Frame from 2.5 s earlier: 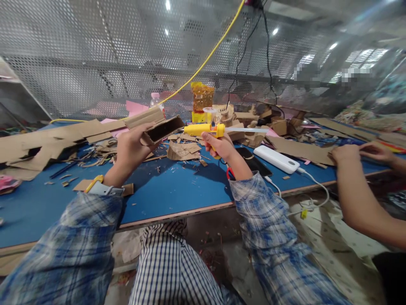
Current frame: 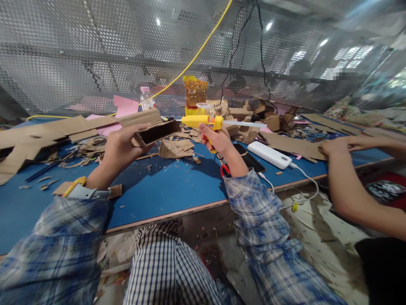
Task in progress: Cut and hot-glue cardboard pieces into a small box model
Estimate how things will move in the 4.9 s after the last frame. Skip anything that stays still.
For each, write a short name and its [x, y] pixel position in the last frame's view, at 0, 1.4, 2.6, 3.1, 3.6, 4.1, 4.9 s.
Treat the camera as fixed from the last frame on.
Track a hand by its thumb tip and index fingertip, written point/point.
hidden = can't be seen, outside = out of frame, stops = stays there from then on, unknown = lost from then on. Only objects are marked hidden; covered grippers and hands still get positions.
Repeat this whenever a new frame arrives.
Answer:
left hand: [154, 142]/[151, 127] [152, 141]/[149, 125] [153, 141]/[150, 126] [151, 139]/[148, 125] [151, 139]/[148, 124] [149, 137]/[146, 123] [148, 137]/[144, 122]

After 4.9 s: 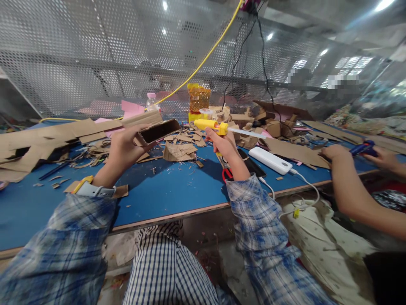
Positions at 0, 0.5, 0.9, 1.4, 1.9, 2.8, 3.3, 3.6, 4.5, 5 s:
yellow hot glue gun: [211, 126] [186, 141] [185, 142] [186, 141] [187, 141] [192, 139] [195, 137] [197, 137] [200, 135] [203, 133]
left hand: [154, 140]/[150, 126] [159, 148]/[159, 132] [160, 149]/[160, 132] [161, 149]/[161, 133] [160, 149]/[161, 133] [158, 148]/[160, 132] stops
right hand: [200, 126]/[205, 137] [180, 146]/[182, 155] [178, 146]/[180, 156] [178, 145]/[183, 153] [177, 145]/[182, 153] [185, 142]/[188, 150] [189, 140]/[193, 150] [189, 140]/[193, 149] [191, 136]/[198, 146] [194, 133]/[201, 145]

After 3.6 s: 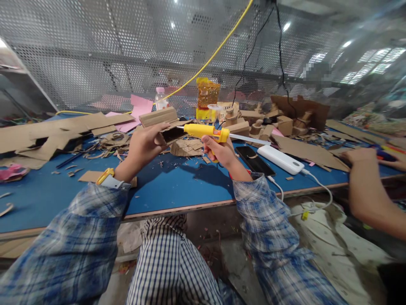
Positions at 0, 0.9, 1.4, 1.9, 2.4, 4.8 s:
yellow hot glue gun: [207, 132] [211, 130] [213, 128] [215, 126] [217, 126] [200, 143]
left hand: [168, 142]/[170, 127] [167, 142]/[169, 126] [166, 142]/[169, 126] [166, 141]/[168, 125] [166, 141]/[169, 126] [154, 143]/[151, 123]
right hand: [200, 135]/[202, 144] [202, 131]/[207, 142] [204, 128]/[210, 140] [206, 127]/[214, 141] [208, 125]/[215, 139] [188, 139]/[190, 129]

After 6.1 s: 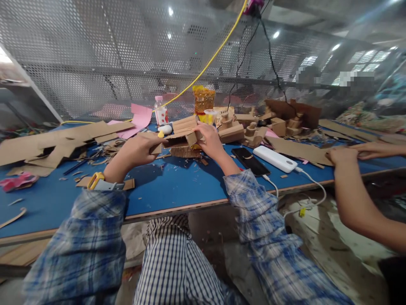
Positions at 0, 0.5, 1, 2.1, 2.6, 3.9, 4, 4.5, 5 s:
cardboard box model: [179, 138] [178, 139] [186, 135] [172, 144] [168, 156] [165, 157] [165, 156] [169, 158] [171, 159]
small cardboard strip: [156, 148] [160, 152] hidden [125, 125] [126, 137] [136, 125] [138, 122] [167, 143] [168, 146]
left hand: [155, 152]/[166, 143] [155, 155]/[161, 152] unknown
right hand: [199, 141]/[190, 133] [197, 140]/[188, 135] [203, 139]/[196, 129] [186, 152]/[188, 143] [181, 163]/[188, 156] [179, 168]/[187, 159] stops

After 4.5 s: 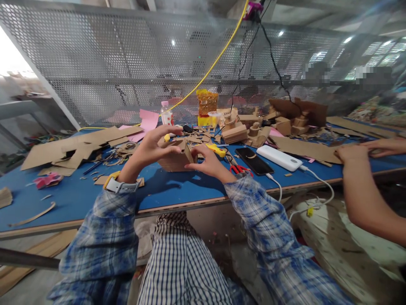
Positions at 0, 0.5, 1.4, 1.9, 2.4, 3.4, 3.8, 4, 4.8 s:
left hand: [182, 151]/[181, 133] [182, 153]/[186, 146] [179, 152]/[181, 133] [162, 162]/[165, 139] [164, 162]/[166, 146] [165, 162]/[168, 149] [166, 163]/[167, 151] [166, 163]/[168, 151] [174, 160]/[167, 149]
right hand: [183, 167]/[192, 160] [184, 167]/[193, 160] [184, 162]/[191, 158] [188, 162]/[191, 137] [189, 162]/[191, 140] [190, 163]/[190, 145] [190, 162]/[190, 144] [189, 161]/[188, 147] [189, 151]/[189, 150]

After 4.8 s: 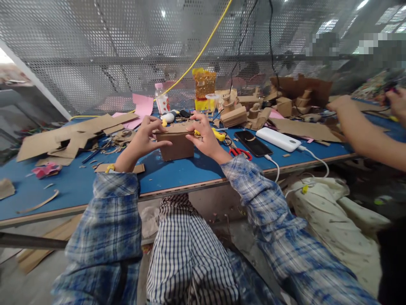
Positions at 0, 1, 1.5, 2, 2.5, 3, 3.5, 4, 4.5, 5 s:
cardboard box model: [176, 144] [176, 145] [176, 144] [177, 145] [177, 142] [191, 124] [177, 119] [176, 123] [180, 134] [180, 133]
small cardboard strip: [176, 129] [175, 130] [175, 129] [177, 129] [179, 126] [177, 124] [168, 138] [159, 132] [178, 126] [179, 129]
left hand: [173, 144]/[165, 133] [173, 137]/[163, 136] [172, 136]/[162, 136] [174, 139]/[172, 128] [177, 136]/[177, 129] [179, 137]/[181, 127] [174, 149]/[154, 106] [172, 133]/[165, 121] [175, 138]/[167, 119] [167, 133]/[168, 120]
right hand: [188, 135]/[187, 134] [186, 136]/[192, 134] [185, 134]/[192, 134] [187, 135]/[192, 135] [188, 143]/[191, 122] [187, 141]/[184, 129] [189, 141]/[184, 141] [179, 149]/[174, 149] [187, 139]/[195, 115] [188, 142]/[191, 123]

